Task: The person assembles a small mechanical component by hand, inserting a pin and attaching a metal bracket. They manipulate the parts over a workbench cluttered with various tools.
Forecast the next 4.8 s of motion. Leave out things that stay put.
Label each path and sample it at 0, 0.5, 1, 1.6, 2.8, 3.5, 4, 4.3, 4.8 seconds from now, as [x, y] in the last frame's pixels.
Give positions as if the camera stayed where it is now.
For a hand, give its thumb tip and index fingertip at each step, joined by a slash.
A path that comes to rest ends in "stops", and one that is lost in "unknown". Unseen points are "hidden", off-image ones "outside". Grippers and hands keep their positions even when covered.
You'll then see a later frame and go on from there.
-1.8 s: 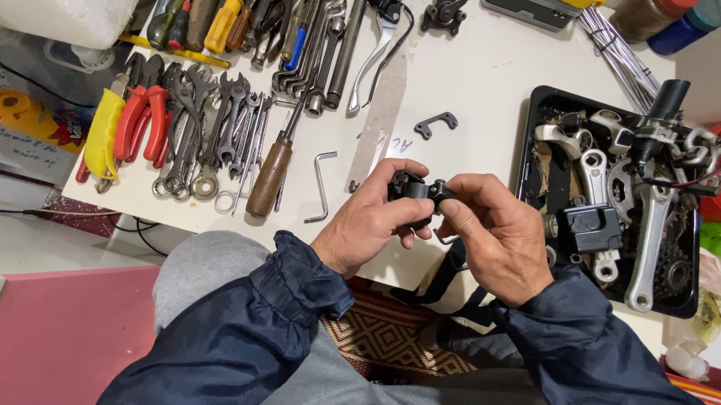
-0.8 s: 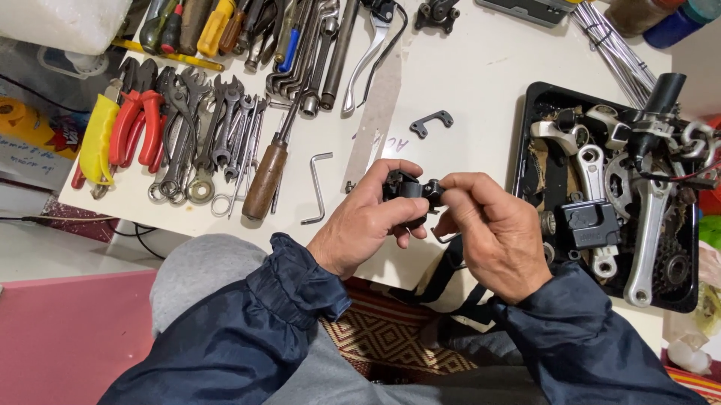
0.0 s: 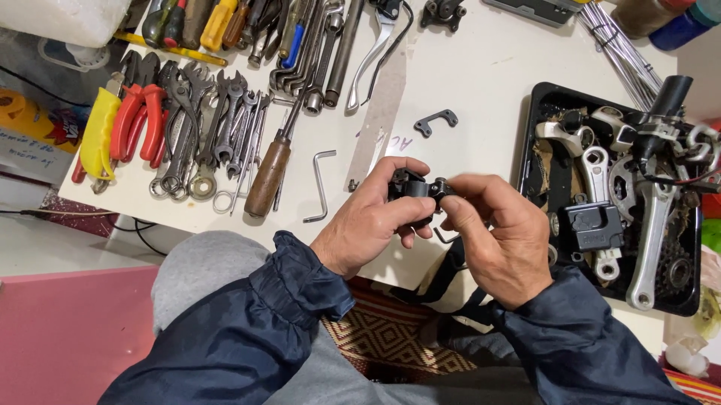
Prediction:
black brake caliper: [413, 191] [412, 193] [411, 193] [406, 192] [399, 176] [410, 197] [403, 185] stops
black metal mounting bracket: [435, 118] [435, 118] [435, 118] [435, 118] [471, 118] [469, 192] stops
left hand: [429, 201]/[425, 170] [427, 202]/[425, 174] [427, 202]/[423, 173] [424, 216]/[410, 165] [421, 187]/[396, 166] [419, 159]/[416, 187] [399, 142]/[421, 178] [400, 143]/[422, 179] [400, 152]/[426, 185]
right hand: [445, 198]/[446, 185] [448, 197]/[446, 193] [451, 196]/[443, 199] [464, 130]/[464, 101] [480, 129]/[472, 124] [471, 196]/[465, 189] [470, 198]/[462, 193] [469, 198]/[461, 194] [474, 201]/[471, 188]

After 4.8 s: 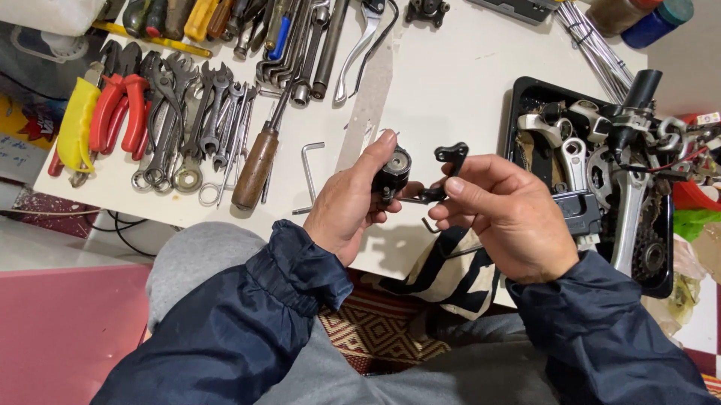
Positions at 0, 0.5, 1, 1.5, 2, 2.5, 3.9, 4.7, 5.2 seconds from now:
black brake caliper: [392, 173] [393, 177] [401, 180] [394, 180] [401, 184] [414, 193] [421, 203] [408, 212] [402, 206]
black metal mounting bracket: [448, 172] [444, 188] [443, 187] [443, 198] [442, 198] [444, 201] [438, 208] [422, 213] [414, 206]
left hand: [385, 137]/[411, 172] [385, 142]/[410, 167] [397, 151]/[416, 173] [386, 146]/[409, 165] [399, 157]/[418, 172] [414, 179]/[428, 162] [423, 193]/[428, 167] [404, 183]/[411, 182] [396, 179]/[403, 180]
right hand: [457, 186]/[454, 174] [457, 208]/[454, 172] [462, 201]/[453, 175] [460, 194]/[458, 160] [463, 189]/[459, 163] [463, 187]/[460, 164] [454, 196]/[451, 177] [437, 217]/[429, 184] [418, 237]/[418, 179]

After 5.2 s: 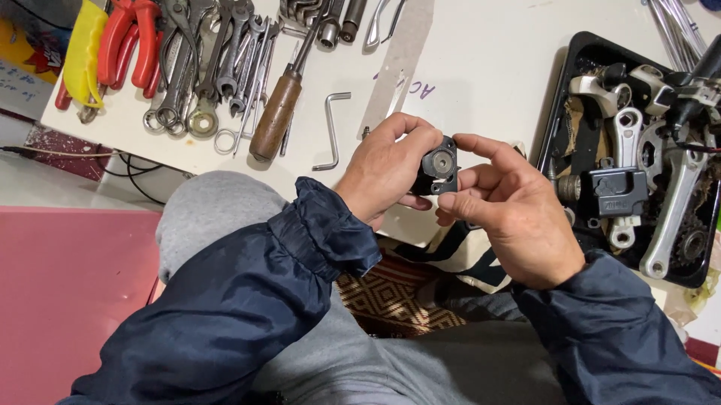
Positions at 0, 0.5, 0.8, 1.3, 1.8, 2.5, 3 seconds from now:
black brake caliper: [435, 168] [435, 169] [435, 169] [437, 166] [438, 166] [429, 166] [419, 159]
black metal mounting bracket: [451, 169] [452, 172] [453, 172] [453, 172] [454, 172] [445, 169] [434, 166]
left hand: [433, 137]/[437, 140] [435, 137]/[440, 141] [434, 134]/[441, 139] [430, 130]/[441, 136] [449, 137]/[449, 138] [432, 134]/[441, 131] [417, 125]/[440, 119]
right hand: [450, 203]/[455, 140] [462, 189]/[457, 143] [464, 190]/[458, 147] [463, 190]/[460, 144] [462, 191]/[460, 144] [452, 198]/[454, 145] [463, 192]/[462, 140]

